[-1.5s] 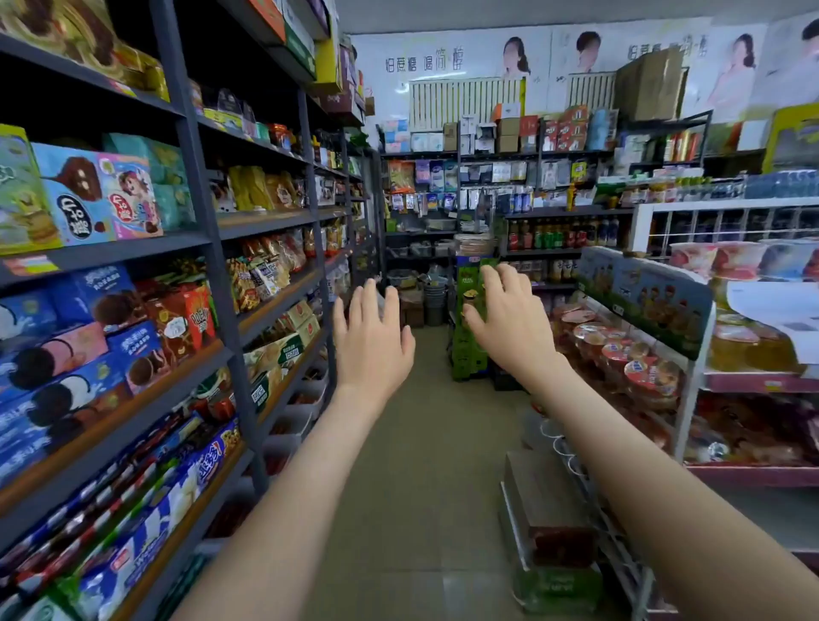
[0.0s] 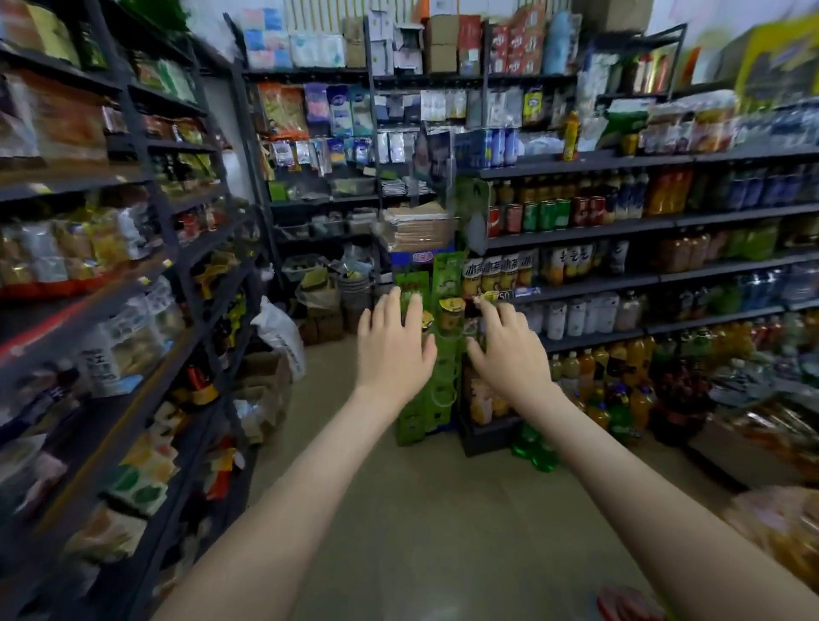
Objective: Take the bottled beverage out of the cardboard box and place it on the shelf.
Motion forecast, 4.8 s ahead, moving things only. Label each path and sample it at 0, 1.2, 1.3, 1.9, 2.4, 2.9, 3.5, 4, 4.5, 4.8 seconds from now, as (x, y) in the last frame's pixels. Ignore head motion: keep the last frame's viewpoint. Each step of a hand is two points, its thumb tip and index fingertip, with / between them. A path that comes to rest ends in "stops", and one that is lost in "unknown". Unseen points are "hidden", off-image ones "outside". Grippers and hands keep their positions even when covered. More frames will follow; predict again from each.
gold and red drink bottle: hidden hidden hidden hidden (784, 452) (784, 452) (784, 452) (792, 436) outside (804, 292)
gold and red drink bottle: hidden hidden hidden hidden (763, 443) (763, 443) (763, 443) (768, 429) (792, 340) (774, 289)
left hand: (429, 334)/(411, 295) (647, 254)/(652, 237) (659, 253)/(665, 237) (732, 251)/(741, 239) (795, 283)/(804, 274) (802, 345)/(810, 339) (772, 433)/(781, 432) (782, 419)/(785, 418) (803, 327)/(801, 323) (790, 277)/(782, 267)
right hand: (470, 337)/(485, 304) (674, 266)/(691, 253) (682, 266)/(699, 253) (751, 262)/(767, 249) outside outside (774, 435)/(797, 434) (785, 417)/(815, 423) (811, 324)/outside (798, 280)/(818, 272)

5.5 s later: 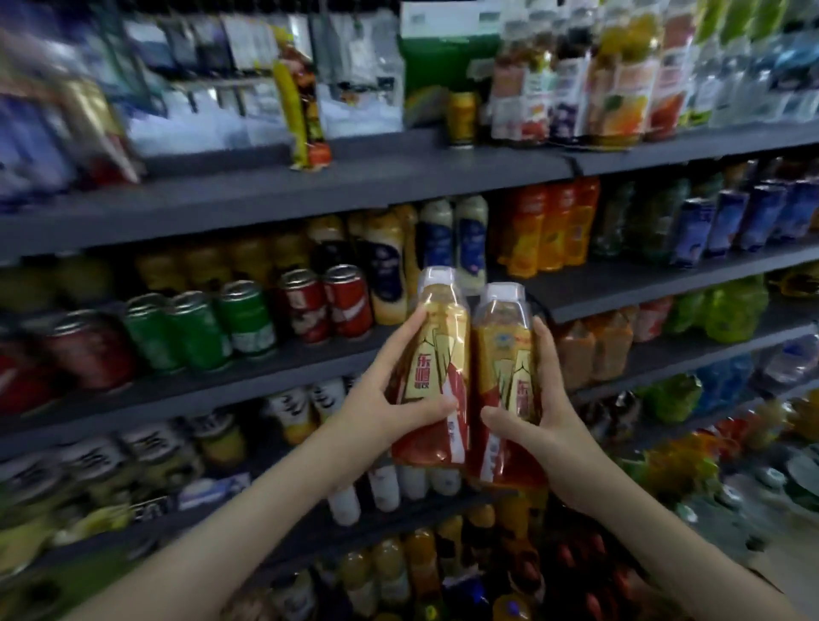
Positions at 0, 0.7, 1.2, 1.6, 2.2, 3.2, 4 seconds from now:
gold and red drink bottle: (507, 388) (112, 128) (79, 130) (77, 134) hidden hidden hidden
gold and red drink bottle: (435, 369) outside outside outside outside (28, 126) hidden
left hand: (456, 400)/(428, 304) outside outside outside outside outside (555, 401)/(554, 333)
right hand: (484, 413)/(540, 317) (79, 170)/(154, 44) (41, 147)/(104, 88) (54, 160)/(93, 104) outside (29, 146)/(52, 115) (545, 373)/(550, 328)

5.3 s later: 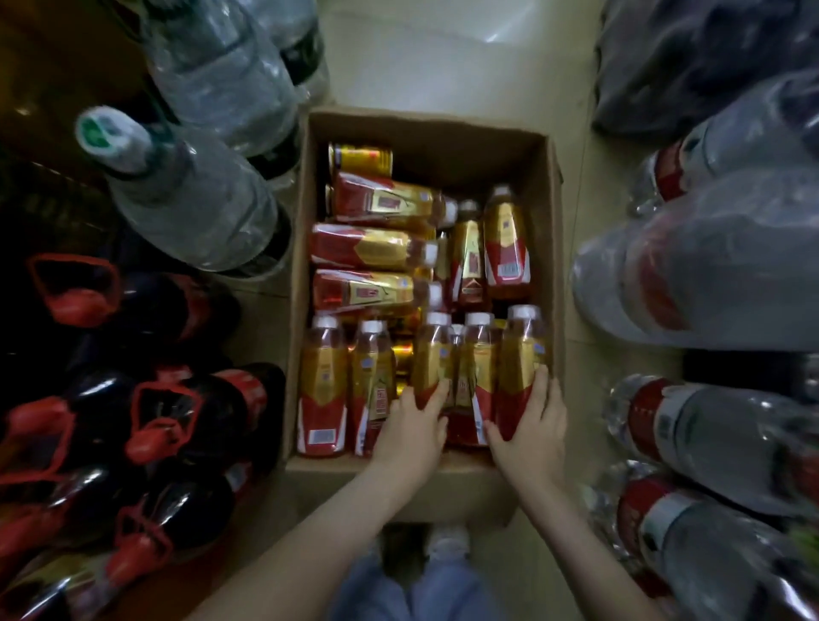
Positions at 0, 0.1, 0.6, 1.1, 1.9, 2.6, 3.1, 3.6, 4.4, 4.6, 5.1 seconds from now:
gold and red drink bottle: (521, 371) (521, 371) (517, 383) (562, 543) hidden hidden hidden hidden hidden hidden hidden
gold and red drink bottle: (434, 374) (434, 374) (431, 387) outside hidden hidden hidden hidden hidden hidden hidden
left hand: (444, 410)/(441, 368) (461, 403)/(449, 361) (457, 414)/(443, 352) outside/(334, 446) unknown
right hand: (487, 423)/(544, 370) (491, 417)/(548, 370) (484, 407)/(541, 382) outside/(582, 404) unknown

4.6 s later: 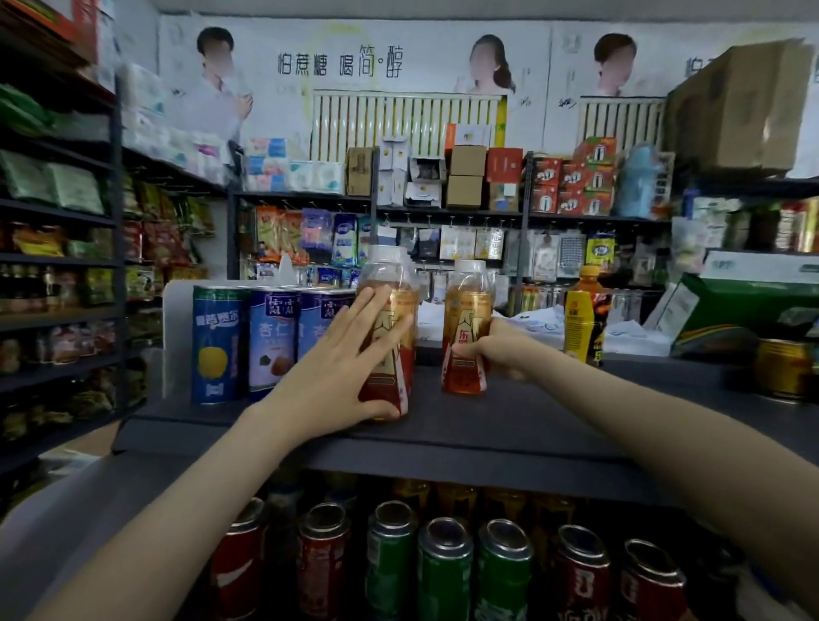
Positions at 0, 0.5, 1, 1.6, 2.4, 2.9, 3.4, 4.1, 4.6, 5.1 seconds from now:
gold and red drink bottle: (467, 329) (447, 321) (441, 322) (441, 321) (441, 320) (462, 343) hidden hidden hidden hidden
left hand: (403, 407)/(412, 308) (408, 398)/(436, 321) (409, 401)/(426, 327) (397, 397)/(414, 317) (406, 391)/(419, 322) (621, 534)/(614, 479) outside unknown
right hand: (452, 350)/(462, 337) (443, 367)/(440, 281) (456, 353)/(432, 292) (442, 356)/(433, 285) (437, 365)/(436, 297) (642, 449)/(632, 430) outside unknown

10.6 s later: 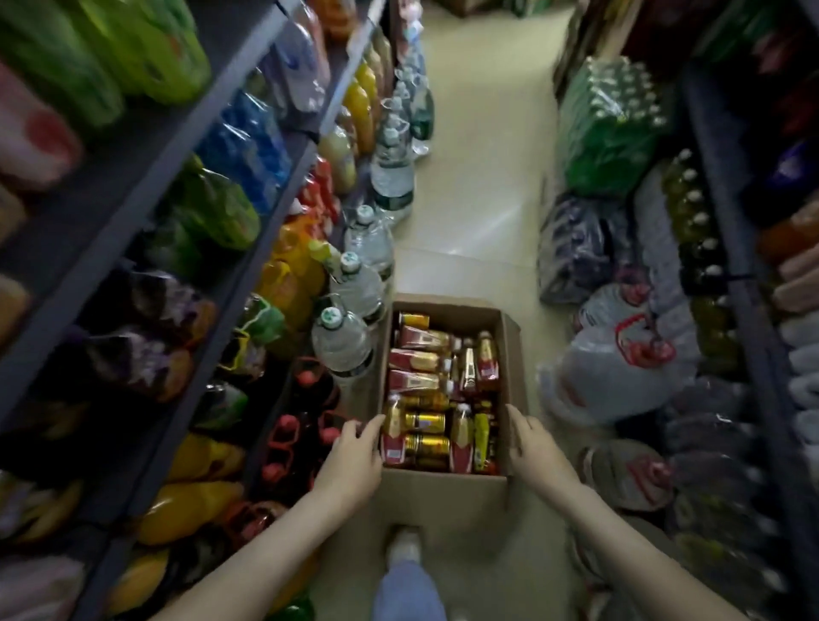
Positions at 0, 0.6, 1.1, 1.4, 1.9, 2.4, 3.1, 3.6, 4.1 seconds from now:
gold and red drink bottle: (394, 430) (394, 430) (400, 425) (389, 427) (344, 419) outside hidden hidden hidden
gold and red drink bottle: (418, 382) (418, 382) (418, 382) (419, 386) (435, 418) outside hidden hidden hidden
left hand: (378, 443)/(379, 406) (412, 441)/(398, 414) (410, 443)/(400, 404) (400, 433)/(377, 402) (354, 431)/(328, 385) outside unknown
right hand: (510, 442)/(509, 400) (459, 454)/(470, 423) (427, 397)/(417, 365) (428, 399)/(424, 377) (450, 447)/(447, 402) outside/(165, 602) unknown

